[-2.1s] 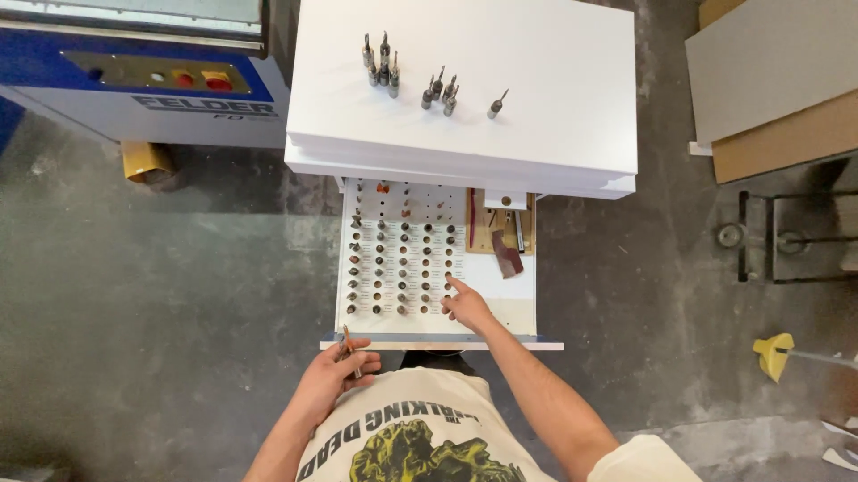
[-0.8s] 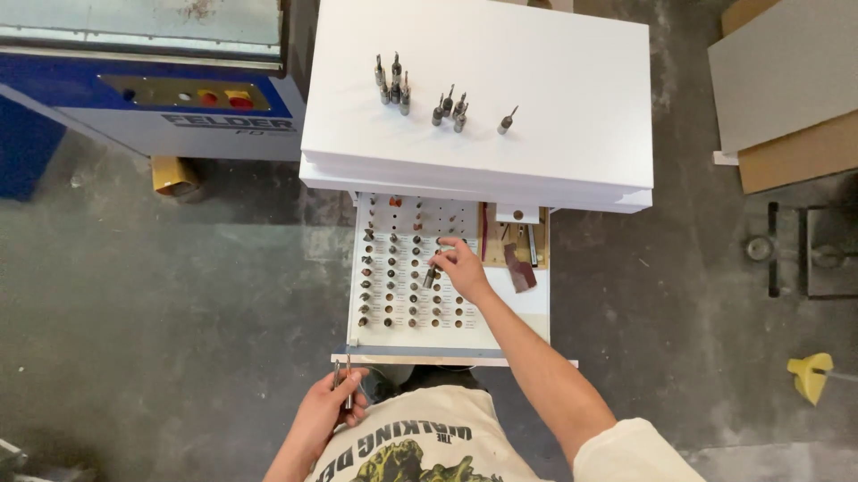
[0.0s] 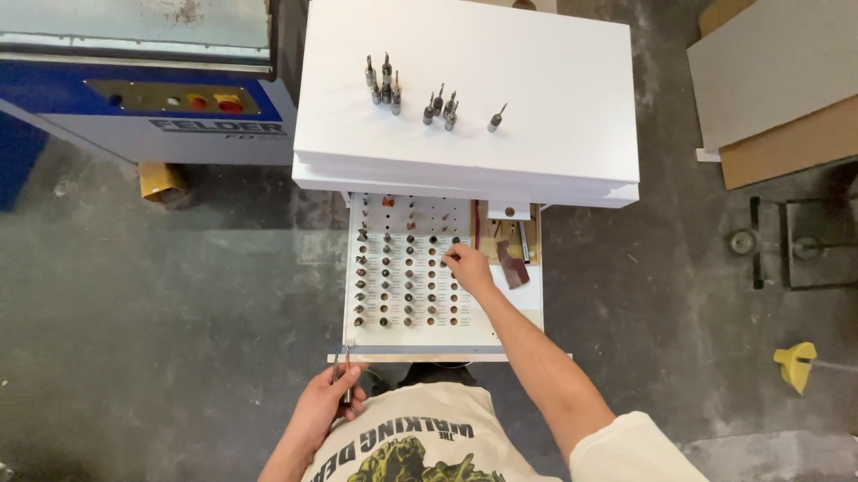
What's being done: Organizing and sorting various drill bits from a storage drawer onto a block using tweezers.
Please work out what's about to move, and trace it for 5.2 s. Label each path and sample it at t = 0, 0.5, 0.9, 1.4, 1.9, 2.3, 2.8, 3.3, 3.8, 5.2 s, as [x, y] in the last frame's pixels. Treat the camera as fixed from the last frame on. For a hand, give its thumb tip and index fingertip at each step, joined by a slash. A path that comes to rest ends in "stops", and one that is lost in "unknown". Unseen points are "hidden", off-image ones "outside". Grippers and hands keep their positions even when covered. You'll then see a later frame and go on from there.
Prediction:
black-tipped drill bit: [438, 102] [438, 102] [438, 102] [438, 102] [438, 102] [438, 102] [447, 89] [457, 275] [438, 283] hidden
right hand: [444, 257]/[445, 262] [441, 254]/[441, 257] [443, 256]/[444, 263] [435, 261]/[442, 268] [459, 228]/[456, 238] [453, 92]/[449, 81] [463, 75]/[456, 80] [474, 254]/[470, 249] [457, 275]/[452, 277] [507, 114]/[501, 116]

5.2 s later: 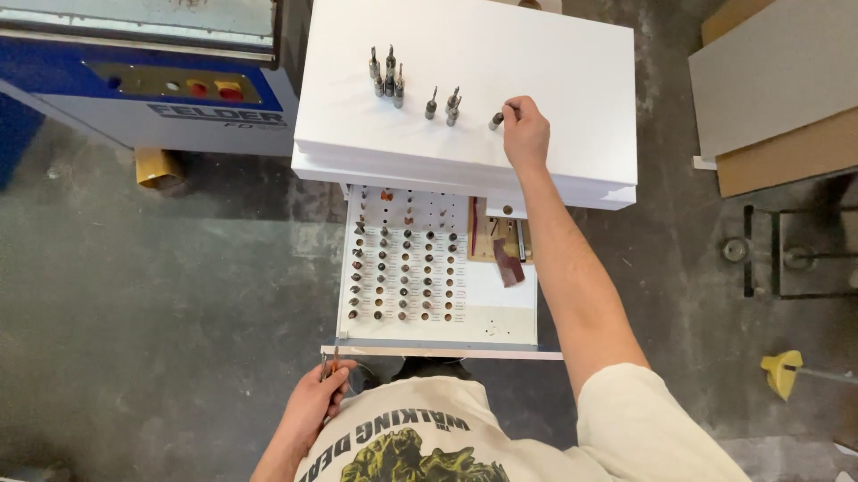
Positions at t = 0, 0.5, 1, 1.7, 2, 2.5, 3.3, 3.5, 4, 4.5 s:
small bunch of metal drill bits: [328, 370] [336, 367] [345, 373] [344, 389] [346, 389] [349, 380] [353, 380] [354, 381] [356, 385] [356, 389]
slender drill bit with steel shank: [499, 118] [499, 209] [444, 343] [384, 394] [382, 393] [385, 384] [389, 383] [389, 385] [392, 387] [391, 394]
left hand: [343, 369]/[355, 365] [351, 367]/[362, 364] [369, 380]/[368, 383] [371, 401]/[356, 408] [373, 399]/[357, 409] [374, 396]/[363, 397] [379, 396]/[366, 396] [379, 396]/[366, 396] [380, 407]/[373, 394] [380, 409]/[376, 398]
right hand: [510, 109]/[505, 111] [518, 193]/[516, 197] [455, 322]/[454, 321] [401, 384]/[398, 389] [405, 385]/[399, 386] [408, 381]/[406, 384] [410, 378]/[408, 378] [411, 377]/[409, 378] [414, 379]/[409, 382] [410, 389]/[410, 393]

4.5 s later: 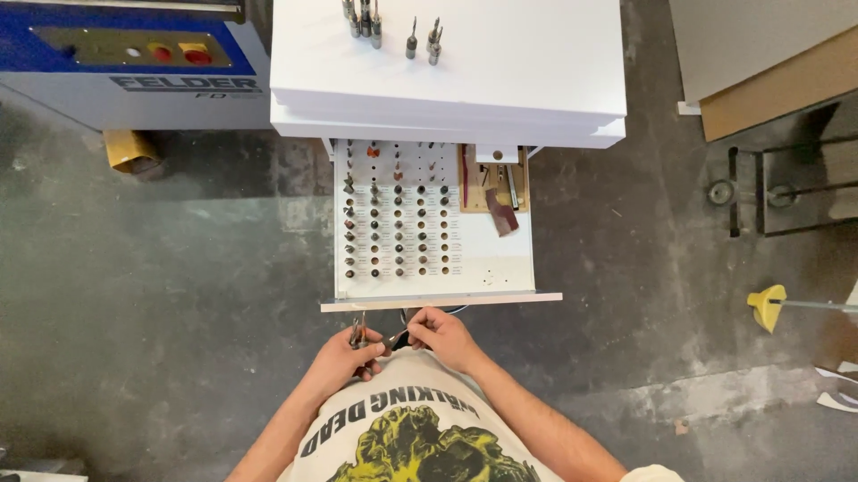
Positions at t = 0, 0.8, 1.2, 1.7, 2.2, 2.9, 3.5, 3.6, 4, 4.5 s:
small bunch of metal drill bits: [358, 333] [358, 325] [351, 313] [356, 298] [345, 292] [328, 308] [330, 310] [330, 310] [331, 318] [328, 328]
slender drill bit with steel shank: [393, 340] [394, 333] [386, 315] [393, 303] [471, 225] [444, 215] [456, 211] [457, 221] [451, 258] [432, 269]
left hand: [384, 349]/[378, 341] [382, 334]/[382, 336] [375, 312]/[376, 321] [378, 299]/[381, 306] [364, 296]/[371, 298] [346, 309]/[352, 314] [348, 309]/[352, 318] [349, 311]/[351, 319] [351, 319]/[352, 327] [348, 328]/[350, 336]
right hand: [411, 329]/[412, 332] [412, 318]/[417, 331] [408, 305]/[401, 305] [411, 286]/[412, 296] [492, 225]/[489, 236] [463, 211]/[457, 217] [475, 211]/[470, 217] [476, 219]/[472, 226] [469, 257]/[466, 263] [449, 266]/[446, 273]

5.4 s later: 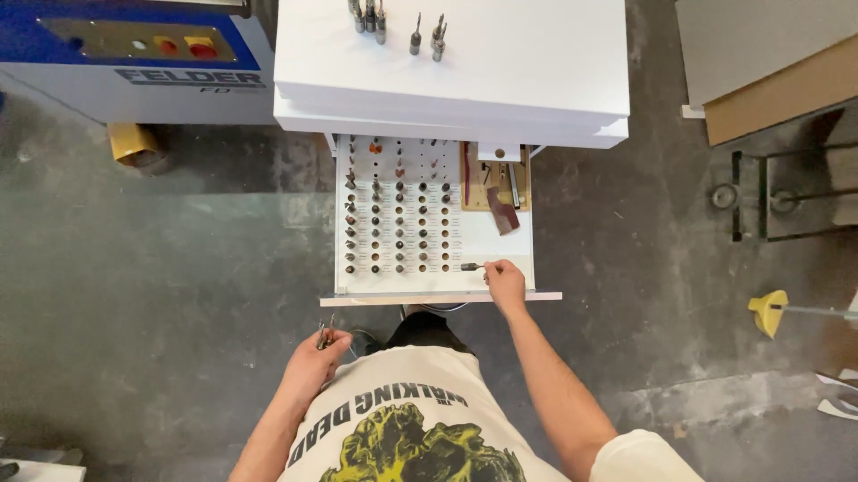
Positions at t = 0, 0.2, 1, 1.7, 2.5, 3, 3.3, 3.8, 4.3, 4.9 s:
small bunch of metal drill bits: [326, 336] [324, 343] [331, 340] [348, 283] [343, 297] [320, 335] [316, 341] [310, 326] [315, 303] [356, 256]
slender drill bit with steel shank: [472, 266] [480, 268] [486, 266] [458, 205] [452, 203] [472, 246] [473, 257] hidden hidden [399, 251]
left hand: [346, 338]/[345, 346] [344, 345]/[348, 352] [350, 342]/[354, 348] [367, 283]/[370, 290] [362, 296]/[364, 303] [338, 334]/[346, 335] [334, 339]/[342, 342] [329, 326]/[336, 327] [334, 299]/[342, 302] [389, 267]/[373, 271]
right hand: [489, 263]/[486, 277] [499, 273]/[492, 275] [504, 270]/[497, 273] [475, 199]/[470, 204] [458, 204]/[457, 213] [468, 245]/[473, 245] [468, 255]/[469, 261] [469, 201]/[469, 205] [455, 185]/[458, 198] [403, 227]/[408, 237]

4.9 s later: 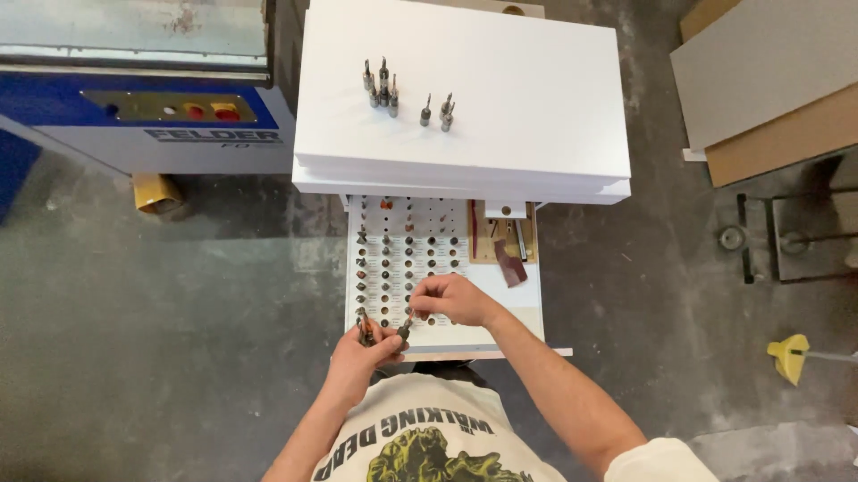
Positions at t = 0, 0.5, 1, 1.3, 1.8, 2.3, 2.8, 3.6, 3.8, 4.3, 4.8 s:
small bunch of metal drill bits: [365, 329] [362, 339] [355, 355] [366, 353] [345, 352] [341, 363] [338, 365] [329, 380] [326, 384] [340, 372] [332, 372]
slender drill bit with steel shank: [406, 325] [401, 338] [393, 355] [403, 356] [448, 275] [434, 273] hidden hidden hidden hidden hidden
orange-tipped steel drill bit: [393, 92] [393, 92] [393, 92] [393, 92] [393, 92] [393, 92] [393, 92] [393, 92] [396, 95] [458, 235] [460, 250]
left hand: [397, 340]/[381, 344] [390, 348]/[382, 354] [381, 362]/[369, 371] [391, 362]/[376, 370] [371, 356]/[360, 365] [367, 364]/[354, 375] [364, 364]/[351, 375] [348, 372]/[354, 377] [345, 377]/[354, 381] [358, 366]/[365, 370] [353, 366]/[358, 373]
right hand: [411, 303]/[416, 313] [408, 322]/[413, 319] [412, 334]/[410, 342] [417, 346]/[419, 348] [467, 274]/[464, 281] [438, 274]/[444, 284] [429, 268]/[442, 277] [411, 75]/[408, 84] [410, 74]/[413, 91] [480, 229]/[474, 231] [476, 248]/[475, 245]

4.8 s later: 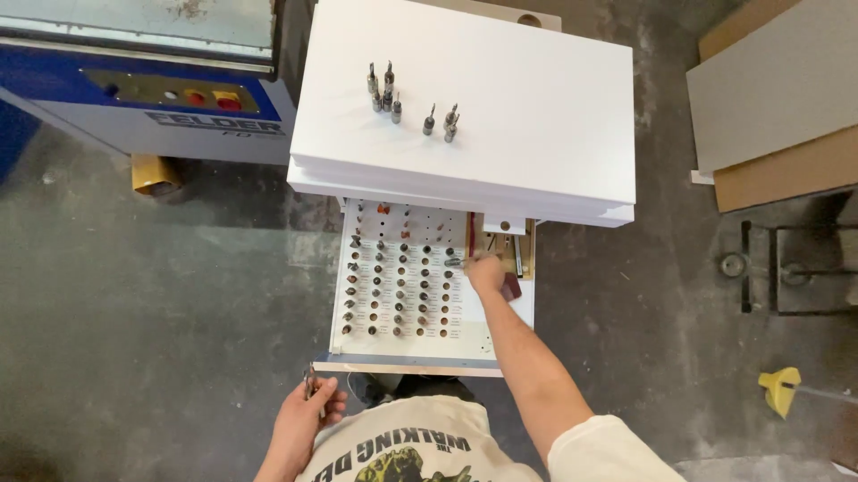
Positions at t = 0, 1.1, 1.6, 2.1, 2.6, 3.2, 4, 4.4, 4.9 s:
small bunch of metal drill bits: [310, 384] [316, 380] [308, 391] [311, 392] [313, 389] [341, 388] [335, 382] [353, 379] [371, 367]
orange-tipped steel drill bit: [454, 262] [488, 228] hidden hidden hidden hidden hidden hidden hidden
thin-tipped gray drill bit: [429, 123] [429, 123] [429, 123] [429, 123] [428, 126] [332, 379] [355, 385] [374, 379] [389, 362]
drill bit with silver shank: [450, 131] [450, 131] [450, 131] [448, 131] [435, 149] [361, 394] [373, 402] [387, 390] [397, 390]
left hand: [332, 380]/[337, 387] [335, 375]/[344, 378] [326, 387]/[339, 386] [327, 386]/[338, 385] [328, 385]/[340, 384] [328, 354]/[371, 368] [360, 393]/[355, 383] [379, 385]/[371, 390] [394, 367]/[399, 373]
right hand: [471, 262]/[470, 259] [492, 213]/[487, 225] [475, 130]/[466, 126] [456, 119]/[450, 126] [436, 111]/[430, 112] [352, 357]/[347, 360] [395, 374]/[390, 374] [410, 359]/[402, 354] [409, 359]/[409, 350]

